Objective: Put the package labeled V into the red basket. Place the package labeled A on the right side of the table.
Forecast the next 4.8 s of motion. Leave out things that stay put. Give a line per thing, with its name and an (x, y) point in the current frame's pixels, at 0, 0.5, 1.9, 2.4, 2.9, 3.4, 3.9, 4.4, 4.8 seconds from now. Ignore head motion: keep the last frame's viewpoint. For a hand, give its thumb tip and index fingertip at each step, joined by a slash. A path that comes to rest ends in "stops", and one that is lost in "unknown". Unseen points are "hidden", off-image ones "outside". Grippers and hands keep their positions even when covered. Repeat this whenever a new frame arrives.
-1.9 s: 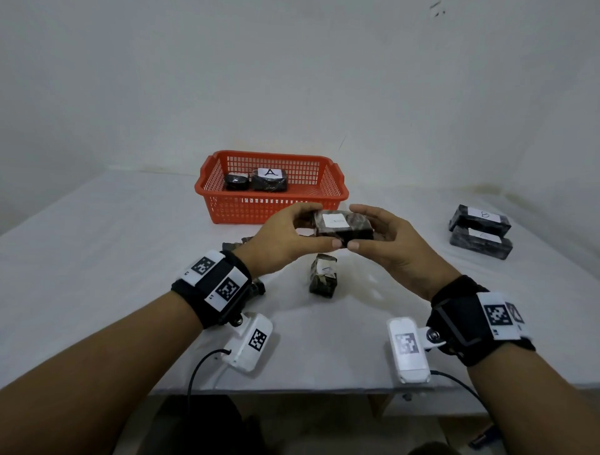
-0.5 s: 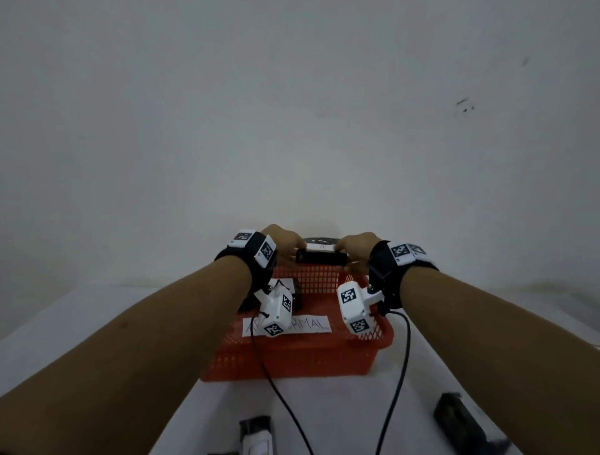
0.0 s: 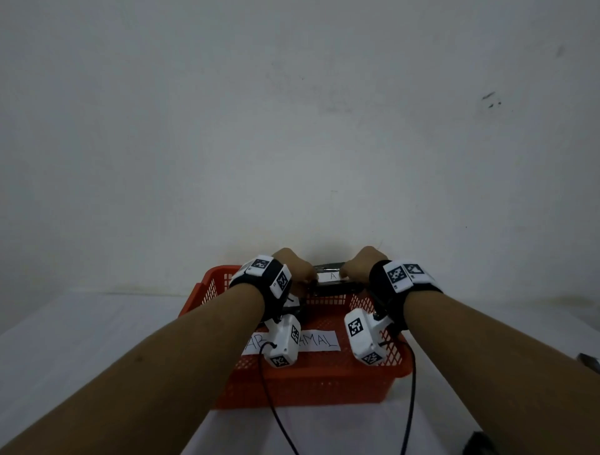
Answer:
dark wrapped package with small white label: (329, 280) (324, 296) (330, 308) (330, 315) stops
left hand: (304, 288)/(305, 279) (302, 304)/(299, 296) (304, 297)/(297, 301) unknown
right hand: (343, 272)/(351, 277) (334, 290)/(339, 285) (334, 293)/(342, 290) (338, 307)/(343, 291) (335, 290)/(339, 286) (341, 240)/(351, 218) (347, 407)/(359, 320) outside outside

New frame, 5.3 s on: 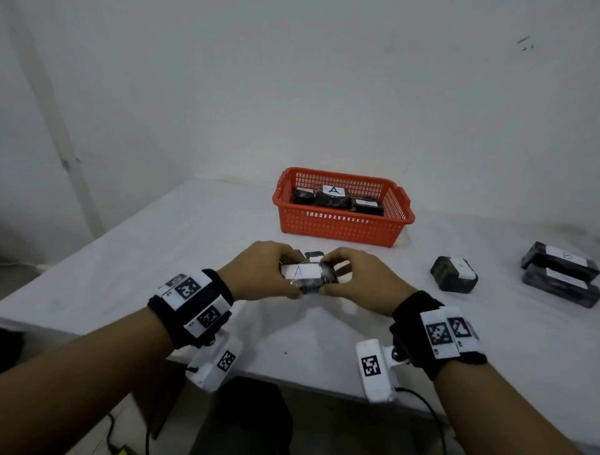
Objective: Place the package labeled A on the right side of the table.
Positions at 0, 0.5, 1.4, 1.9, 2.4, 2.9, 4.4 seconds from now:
long dark wrapped package labeled A: (307, 274) (335, 260) (353, 266) (353, 270) (358, 274) (363, 273) (367, 284)
left hand: (302, 296)/(304, 267) (332, 273)/(330, 254) (343, 268)/(344, 261) (341, 268)/(344, 265) (346, 282)/(348, 264) (343, 271)/(347, 265) (350, 275)/(357, 272)
right hand: (320, 290)/(321, 262) (351, 275)/(353, 262) (369, 273)/(365, 265) (368, 275)/(364, 268) (364, 284)/(370, 268) (381, 278)/(375, 271) (385, 284)/(382, 278)

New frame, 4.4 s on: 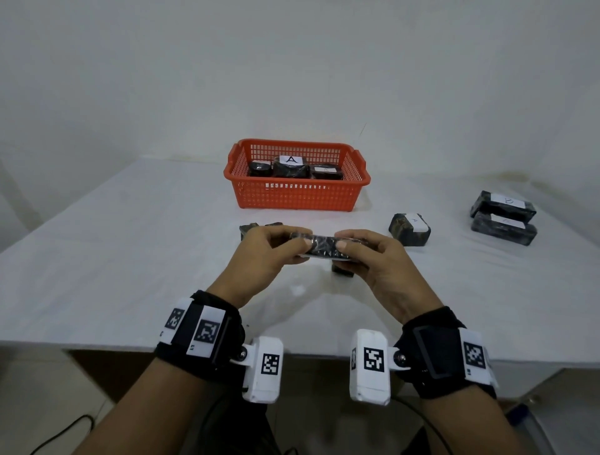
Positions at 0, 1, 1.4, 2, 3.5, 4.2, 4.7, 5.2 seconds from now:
left hand: (304, 239)/(311, 236) (311, 251)/(310, 231) (317, 249)/(313, 231) (305, 246)/(309, 238) (315, 253)/(316, 233) (314, 256)/(322, 233) (327, 246)/(310, 227) (330, 258)/(314, 227)
right hand: (338, 244)/(336, 239) (336, 247)/(340, 232) (344, 246)/(340, 243) (338, 249)/(336, 244) (352, 243)/(346, 242) (357, 229)/(337, 233) (342, 242)/(333, 234) (345, 247)/(333, 239)

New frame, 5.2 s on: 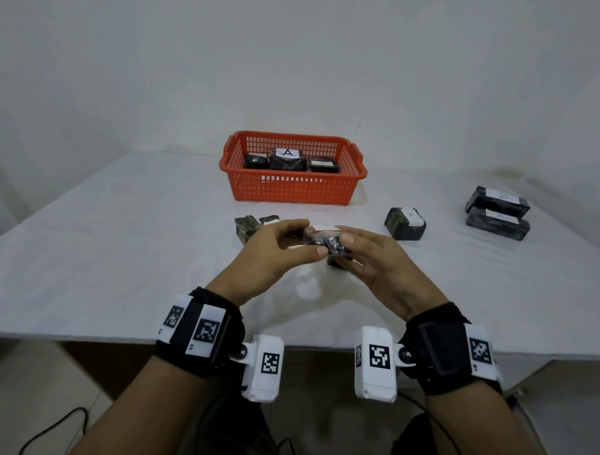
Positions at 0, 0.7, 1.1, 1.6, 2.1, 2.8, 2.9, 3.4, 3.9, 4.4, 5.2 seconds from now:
long dark wrapped package labeled A: (327, 240) (331, 238) (332, 254) (329, 250) (336, 246) (338, 250) (339, 249) (341, 231) (441, 235) (511, 239) (509, 240)
left hand: (326, 250)/(310, 219) (329, 252)/(312, 218) (336, 249)/(314, 215) (319, 250)/(321, 226) (326, 238)/(334, 246) (329, 243)/(333, 240) (327, 243)/(331, 238) (324, 214)/(343, 236) (418, 220)/(413, 226) (487, 228)/(482, 228) unknown
right hand: (341, 239)/(329, 231) (337, 256)/(334, 224) (334, 254)/(328, 242) (347, 223)/(328, 232) (344, 239)/(330, 238) (335, 252)/(332, 238) (347, 244)/(333, 237) (360, 241)/(354, 228) (459, 242)/(463, 235) (529, 243)/(525, 249) (519, 241)/(537, 252)

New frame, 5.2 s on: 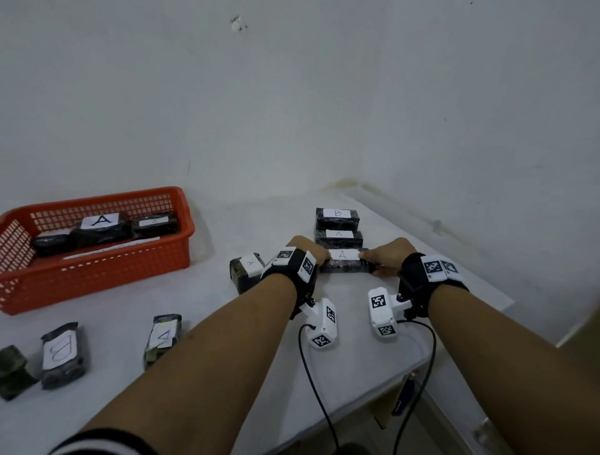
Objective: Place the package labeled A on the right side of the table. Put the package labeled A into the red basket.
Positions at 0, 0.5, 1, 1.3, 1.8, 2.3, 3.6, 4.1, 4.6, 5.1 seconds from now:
small camouflage wrapped package labeled A: (162, 340) (162, 340) (162, 340) (162, 340) (155, 355) (147, 354) (144, 326) (143, 329) (143, 330) (144, 324)
right hand: (355, 257)/(371, 261) (358, 260)/(373, 264) (316, 255)/(324, 251) (217, 299)/(228, 277) (180, 349)/(179, 317) (169, 340)/(163, 313) (160, 317)/(166, 310) (167, 333)/(166, 316) (168, 317)/(169, 309) (159, 331)/(166, 304)

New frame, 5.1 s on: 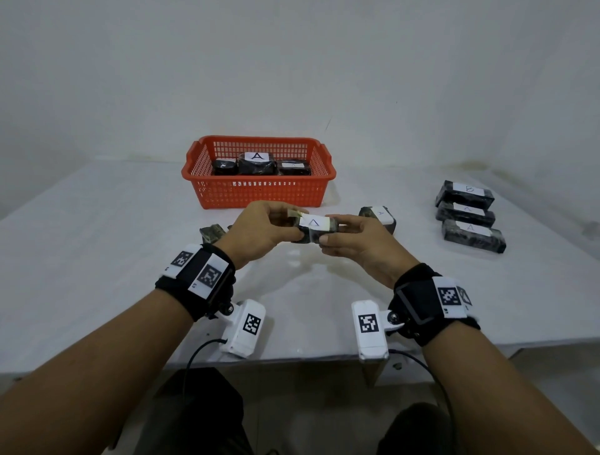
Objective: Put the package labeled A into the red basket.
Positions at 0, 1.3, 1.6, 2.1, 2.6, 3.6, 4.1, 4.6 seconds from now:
small camouflage wrapped package labeled A: (316, 228) (318, 235) (323, 233) (324, 238) (320, 234) (320, 236) (320, 245) (321, 241)
left hand: (300, 236)/(305, 217) (303, 239)/(307, 222) (307, 233)/(310, 219) (311, 249)/(314, 223) (301, 234)/(305, 231) (302, 244)/(306, 224) (306, 239)/(310, 235) (306, 234)/(309, 234)
right hand: (322, 238)/(322, 222) (329, 235)/(327, 232) (331, 240)/(329, 230) (334, 228)/(329, 235) (334, 235)/(329, 230) (332, 233)/(326, 231) (331, 240)/(325, 237) (336, 240)/(326, 235)

